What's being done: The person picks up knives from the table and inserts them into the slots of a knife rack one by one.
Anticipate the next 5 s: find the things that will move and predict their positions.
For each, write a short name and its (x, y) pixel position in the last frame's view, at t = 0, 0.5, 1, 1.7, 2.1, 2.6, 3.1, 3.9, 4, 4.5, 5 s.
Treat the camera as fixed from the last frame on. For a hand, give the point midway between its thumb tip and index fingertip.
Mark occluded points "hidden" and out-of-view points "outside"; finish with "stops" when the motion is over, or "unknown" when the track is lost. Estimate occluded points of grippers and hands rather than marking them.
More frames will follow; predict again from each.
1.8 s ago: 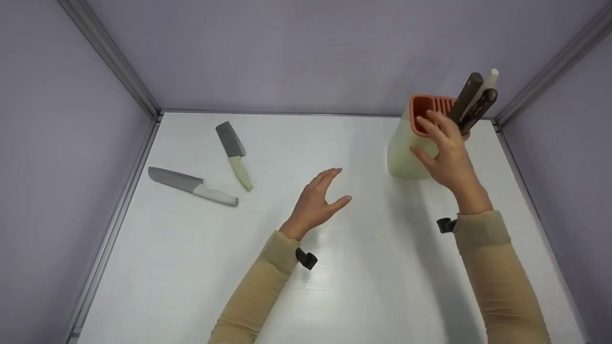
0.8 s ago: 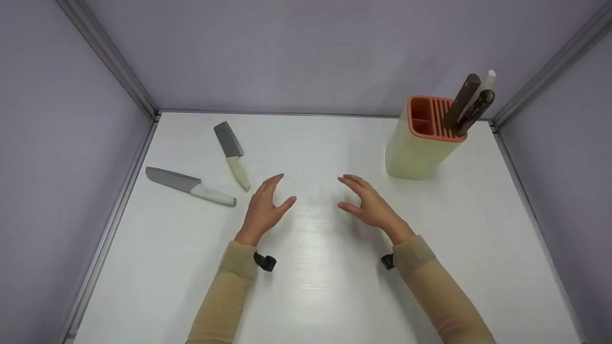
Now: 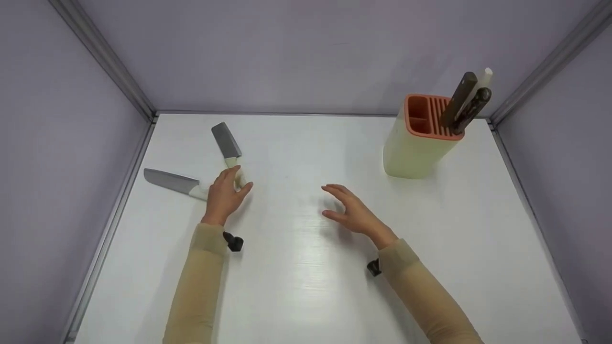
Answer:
small cleaver with cream handle: (230, 157) (230, 156) (238, 163) (245, 169) (258, 177) (275, 181) (291, 177) (325, 181) (326, 182) (328, 183) (353, 180)
left hand: (247, 173) (244, 172) (249, 175) (257, 182) (271, 190) (289, 196) (306, 186) (326, 183) (328, 183) (333, 182) (336, 181)
right hand: (323, 198) (324, 200) (324, 200) (323, 202) (322, 200) (323, 195) (324, 189) (329, 175) (330, 175) (335, 171) (359, 157)

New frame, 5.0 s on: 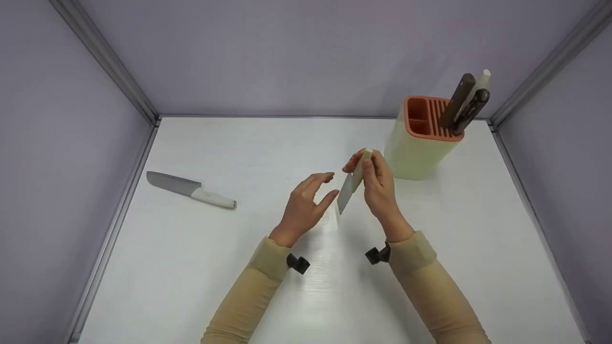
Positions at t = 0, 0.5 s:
small cleaver with cream handle: (353, 181) (387, 167)
left hand: (337, 182) (349, 183)
right hand: (359, 158) (397, 136)

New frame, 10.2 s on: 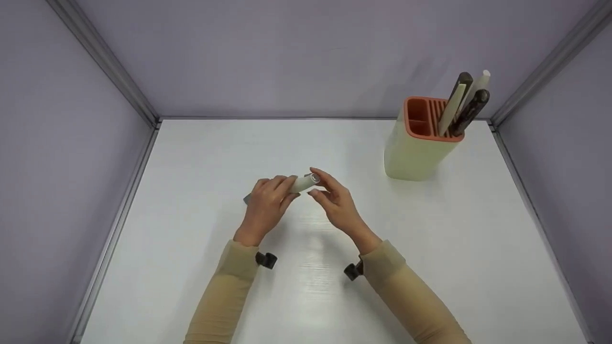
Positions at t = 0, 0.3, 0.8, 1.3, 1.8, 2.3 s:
santoku knife with white handle: (289, 188) (306, 185) (322, 185) (325, 187) (347, 189) (363, 185)
left hand: (299, 185) (313, 182) (327, 181) (333, 183) (338, 185) (350, 190)
right hand: (311, 180) (319, 175) (330, 172) (335, 171) (355, 163) (366, 156)

